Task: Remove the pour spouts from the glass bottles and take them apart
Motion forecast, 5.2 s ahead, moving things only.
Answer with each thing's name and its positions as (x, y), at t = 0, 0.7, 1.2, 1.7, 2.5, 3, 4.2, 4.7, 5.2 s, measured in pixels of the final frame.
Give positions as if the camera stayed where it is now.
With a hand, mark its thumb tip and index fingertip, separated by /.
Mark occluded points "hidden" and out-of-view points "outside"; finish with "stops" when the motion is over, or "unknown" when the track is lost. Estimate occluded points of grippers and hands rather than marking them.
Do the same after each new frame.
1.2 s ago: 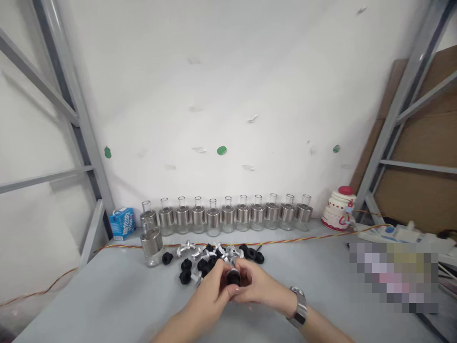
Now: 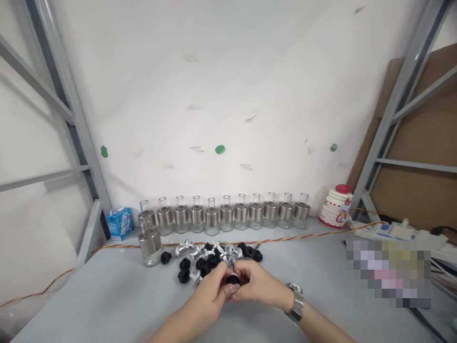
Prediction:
glass bottle with steel sleeve: (151, 245) (151, 245) (151, 245) (151, 245) (151, 245) (151, 245) (151, 245) (151, 245) (175, 263)
metal pour spout with black stopper: (233, 274) (228, 267) (226, 268) (224, 260) (225, 269) (227, 270) (229, 265) (235, 256) (240, 254)
left hand: (233, 286)/(234, 287) (220, 255)/(227, 263) (220, 257)/(228, 260) (222, 257)/(224, 255) (228, 274)/(230, 266) (224, 274)/(225, 280) (220, 281)/(221, 286) unknown
right hand: (230, 302)/(240, 286) (229, 280)/(237, 276) (227, 277)/(237, 276) (229, 264)/(230, 260) (229, 281)/(223, 266) (228, 286)/(225, 267) (227, 282)/(229, 246) (238, 256)/(233, 255) (243, 246)/(235, 251)

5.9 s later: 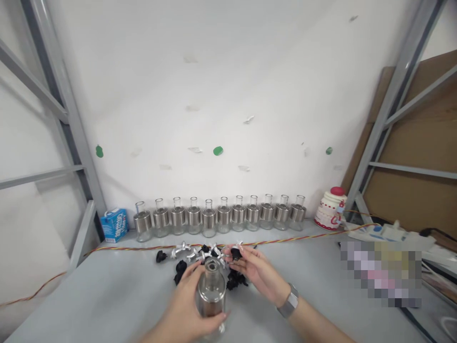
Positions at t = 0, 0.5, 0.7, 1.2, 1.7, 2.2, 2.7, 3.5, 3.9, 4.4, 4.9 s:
glass bottle with steel sleeve: (212, 295) (217, 297) (217, 296) (216, 297) (217, 300) (218, 298) (211, 283) stops
metal pour spout with black stopper: (236, 252) (226, 245) (217, 253) (216, 263) (217, 268) (222, 265) (212, 251) stops
left hand: (219, 312)/(212, 268) (227, 315)/(221, 273) (227, 317)/(220, 275) (227, 314)/(219, 270) (228, 316)/(221, 269) (224, 327)/(221, 266) (212, 296)/(206, 255) (212, 291)/(205, 255) stops
right hand: (241, 248)/(231, 247) (232, 243)/(219, 242) (220, 255)/(210, 251) (217, 272)/(206, 255) (216, 267)/(206, 258) (232, 268)/(218, 253) (240, 260)/(235, 258) (238, 279)/(233, 282) (238, 281)/(233, 276) (234, 275)/(229, 272) (235, 263)/(229, 262)

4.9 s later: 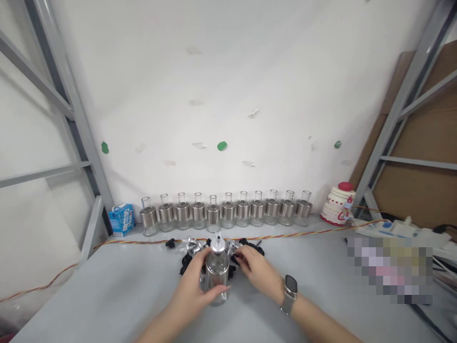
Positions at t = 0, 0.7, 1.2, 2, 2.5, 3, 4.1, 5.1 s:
glass bottle with steel sleeve: (218, 275) (221, 276) (223, 283) (223, 288) (225, 290) (224, 291) (221, 294) (220, 280)
metal pour spout with black stopper: (218, 245) (222, 246) (224, 251) (224, 252) (226, 255) (226, 255) (222, 257) (222, 247)
small black cap: (236, 255) (235, 240) hidden hidden hidden (227, 243) (227, 248) (226, 235)
left hand: (221, 285)/(211, 251) (221, 272)/(204, 237) (230, 256)/(232, 245) (228, 257)/(233, 250) (230, 260)/(234, 244) (231, 261)/(233, 244) (234, 265)/(231, 246) (228, 262)/(220, 240)
right hand: (240, 258)/(235, 257) (244, 246)/(234, 245) (231, 241)/(236, 240) (223, 239)/(226, 230) (221, 243)/(209, 252) (241, 224)/(214, 240) (239, 225)/(208, 241) (247, 261)/(240, 260)

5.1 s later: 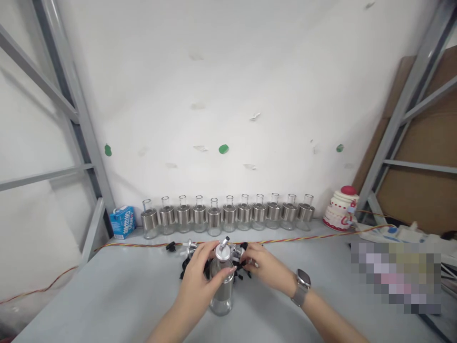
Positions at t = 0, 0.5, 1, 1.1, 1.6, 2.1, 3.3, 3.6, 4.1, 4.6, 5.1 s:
glass bottle with steel sleeve: (221, 286) (221, 285) (219, 292) (219, 292) (219, 293) (219, 297) (219, 297) (219, 297) (219, 297) (221, 298) (224, 300)
small black cap: (227, 239) (226, 236) (219, 239) (219, 240) (215, 239) hidden hidden hidden hidden hidden hidden
black rubber cap with strap: (241, 264) (239, 263) (237, 263) (236, 259) (238, 241) (233, 267) (222, 247) (220, 248) (224, 253) stops
left hand: (229, 267)/(221, 244) (229, 268)/(215, 238) (228, 263)/(222, 249) (228, 264)/(222, 249) (226, 262)/(218, 249) (218, 274)/(228, 259) (220, 256)/(219, 231) (220, 259)/(218, 234) (213, 263)/(220, 249) (225, 263)/(228, 251) (228, 263)/(226, 246)
right hand: (248, 266)/(242, 265) (243, 266)/(239, 268) (241, 261)/(241, 265) (241, 258)/(243, 262) (247, 240)/(245, 246) (241, 260)/(240, 268) (231, 251)/(236, 266) (229, 254)/(233, 267) (234, 242)/(237, 254) (227, 238)/(233, 248) (224, 238)/(230, 245)

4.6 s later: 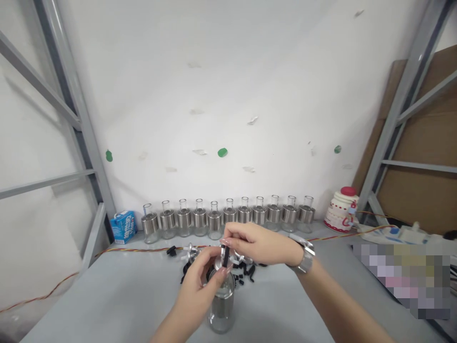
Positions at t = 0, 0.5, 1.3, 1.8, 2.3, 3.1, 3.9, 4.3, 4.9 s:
left hand: (226, 267)/(229, 255) (228, 267)/(226, 249) (215, 271)/(215, 250) (221, 260)/(219, 238) (216, 256)/(219, 246) (212, 253)/(221, 242) (217, 250)/(224, 244) stops
right hand: (227, 241)/(233, 251) (224, 242)/(230, 249) (226, 240)/(235, 257) (233, 250)/(235, 268) (230, 253)/(231, 268) (229, 254)/(230, 270) (230, 252)/(239, 278) (229, 253)/(236, 275) (229, 252)/(237, 278)

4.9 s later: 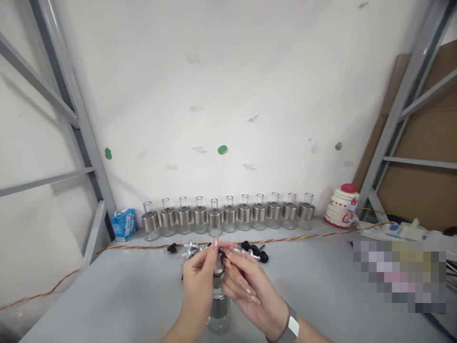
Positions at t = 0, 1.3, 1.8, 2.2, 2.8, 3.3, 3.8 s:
right hand: (229, 249)/(236, 274) (229, 245)/(227, 264) (229, 246)/(227, 264) (228, 245)/(226, 264) (229, 247)/(226, 265) (230, 248)/(231, 265) (231, 251)/(237, 271)

